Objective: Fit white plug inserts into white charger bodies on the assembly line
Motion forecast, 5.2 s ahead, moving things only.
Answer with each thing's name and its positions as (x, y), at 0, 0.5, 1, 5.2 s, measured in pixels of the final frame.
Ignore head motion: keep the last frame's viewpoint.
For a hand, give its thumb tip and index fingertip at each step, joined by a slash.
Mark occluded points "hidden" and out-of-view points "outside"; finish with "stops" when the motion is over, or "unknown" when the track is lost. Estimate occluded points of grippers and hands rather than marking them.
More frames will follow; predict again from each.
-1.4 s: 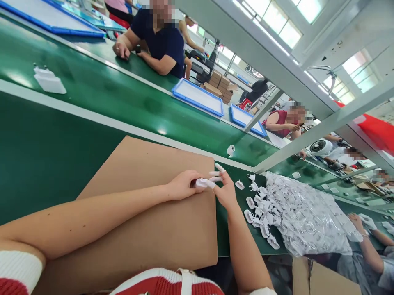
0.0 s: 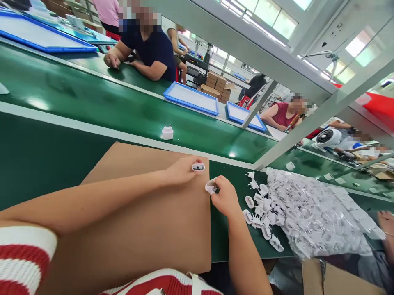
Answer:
white charger body: (198, 167) (176, 186) (172, 187) (80, 120)
white two-pin plug insert: (211, 188) (190, 186) (186, 184) (76, 113)
left hand: (202, 171)/(203, 165) (193, 191)/(190, 189) (192, 192)/(187, 192) (200, 194)/(205, 185)
right hand: (213, 190)/(209, 186) (198, 188)/(189, 182) (199, 191)/(188, 190) (198, 201)/(198, 190)

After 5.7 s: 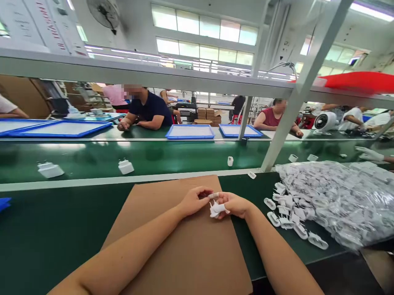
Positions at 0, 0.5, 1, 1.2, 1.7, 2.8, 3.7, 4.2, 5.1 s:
white charger body: (230, 161) (230, 161) (218, 162) (216, 165) (208, 206) (194, 204) (194, 161) (159, 162) (159, 162)
white two-pin plug insert: (215, 210) (228, 211) (225, 207) (228, 193) (209, 190) (188, 201) (195, 158) (157, 158) (157, 158)
white two-pin plug insert: hidden hidden hidden hidden hidden hidden (247, 180) (213, 192) (216, 191)
left hand: (209, 197)/(213, 191) (215, 171)/(216, 158) (219, 165)/(220, 163) (218, 169)/(215, 166) (215, 214)/(211, 203) (214, 212)/(207, 207) (197, 165)/(192, 157) (220, 199)/(217, 190) (214, 191)/(216, 188)
right hand: (215, 210)/(206, 197) (216, 216)/(210, 208) (217, 214)/(212, 207) (218, 195)/(216, 193) (214, 192)/(214, 187) (219, 208)/(209, 203) (247, 180)/(246, 175) (213, 191)/(213, 189) (217, 191)/(216, 190)

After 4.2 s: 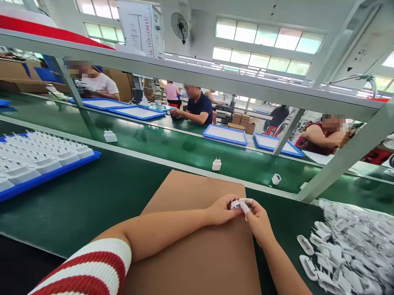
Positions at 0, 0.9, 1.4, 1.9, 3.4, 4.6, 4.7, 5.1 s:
white charger body: (276, 179) (276, 179) (276, 179) (276, 179) (231, 213) (221, 162) stops
white charger body: (303, 186) (303, 186) (303, 186) (303, 186) (303, 186) (239, 170) (240, 171) (243, 202)
white two-pin plug insert: (236, 204) (239, 203) (244, 205) (240, 217) (234, 211) (223, 158) stops
left hand: (246, 216)/(243, 204) (241, 205)/(242, 202) (242, 203)/(240, 197) (249, 177)/(242, 170) (237, 224)/(232, 220) (235, 173)/(239, 168) (236, 172)/(237, 171) (234, 206)/(234, 200)
right hand: (240, 204)/(239, 202) (244, 206)/(243, 204) (241, 207)/(239, 201) (239, 222)/(239, 222) (243, 222)/(236, 219) (251, 208)/(255, 206) (241, 209)/(247, 205) (245, 209)/(249, 203)

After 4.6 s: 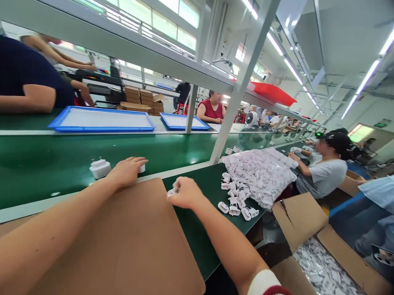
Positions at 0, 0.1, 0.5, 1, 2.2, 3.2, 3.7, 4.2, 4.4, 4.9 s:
white charger body: (142, 168) (143, 168) (141, 215) (115, 242) (81, 257) (86, 259) (112, 266) (95, 275) (101, 256) (62, 179)
white two-pin plug insert: (171, 193) (168, 200) (166, 205) (122, 234) (109, 240) (106, 244) (127, 247) (102, 265) (105, 246) (55, 174)
left hand: (143, 170)/(148, 162) (145, 168)/(147, 166) (150, 211)/(150, 203) (152, 232)/(150, 222) (147, 234)/(142, 238) (150, 232)/(143, 236) (151, 233)/(152, 214) (143, 234)/(149, 226) (141, 224)/(141, 225) (103, 173)/(97, 170)
right hand: (172, 199)/(176, 194) (161, 207)/(167, 199) (163, 207)/(168, 196) (157, 212)/(152, 207) (158, 222)/(149, 231) (159, 223)/(149, 227) (159, 225)/(149, 223) (151, 226)/(145, 220) (180, 215)/(184, 197) (190, 204)/(190, 198)

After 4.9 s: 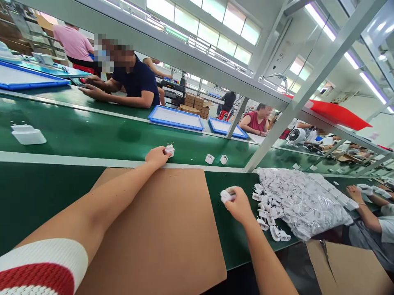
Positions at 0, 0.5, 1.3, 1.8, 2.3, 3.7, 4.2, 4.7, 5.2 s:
white charger body: (169, 152) (124, 156) (124, 156) (124, 156) (124, 156) (124, 156) hidden hidden hidden
white charger body: (209, 159) (202, 158) (198, 196) (200, 197) (200, 197) (162, 153) stops
white charger body: (224, 160) (224, 160) (224, 160) (224, 160) (224, 160) (190, 157) (195, 174) (205, 204) (193, 205)
white two-pin plug insert: (170, 147) (122, 152) (122, 152) (122, 152) (122, 152) hidden hidden hidden hidden
white two-pin plug insert: (226, 196) (216, 190) (207, 194) (208, 194) (206, 194) (162, 148) stops
white two-pin plug insert: hidden hidden hidden hidden hidden (257, 225) (237, 211) (247, 213) (222, 205)
left hand: (172, 154)/(168, 151) (200, 162)/(200, 152) (202, 202)/(198, 200) (201, 203)/(199, 202) (201, 202)/(198, 202) (190, 160)/(186, 162) unknown
right hand: (225, 199)/(225, 194) (215, 186)/(213, 184) (205, 195)/(200, 191) (204, 196)/(202, 200) (207, 198)/(202, 199) (258, 223)/(256, 217) (235, 213)/(233, 204) (245, 212)/(244, 207) (218, 203)/(220, 199)

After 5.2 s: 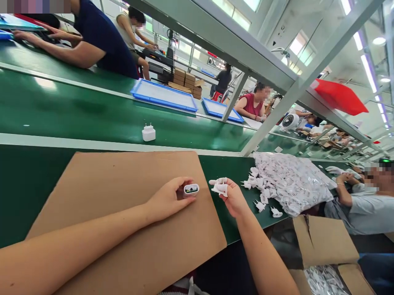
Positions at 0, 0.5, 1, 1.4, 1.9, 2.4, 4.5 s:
white charger body: (191, 189) (164, 186) (159, 186) (157, 186) (181, 193) (201, 196) hidden
white charger body: hidden hidden (236, 145) (236, 145) (236, 145) (236, 145) (218, 142)
white two-pin plug insert: (220, 188) (193, 189) (191, 187) (190, 187) (190, 184) (191, 184) hidden
left hand: (196, 196)/(194, 186) (192, 195)/(192, 191) (191, 195)/(190, 194) (192, 195)/(189, 194) (194, 193)/(187, 197) (194, 194)/(192, 186) (211, 143)/(205, 136)
right hand: (216, 186)/(217, 183) (195, 190)/(191, 188) (200, 188)/(188, 187) (200, 189)/(193, 193) (200, 189)/(193, 191) (222, 187)/(221, 171) (210, 184)/(211, 176)

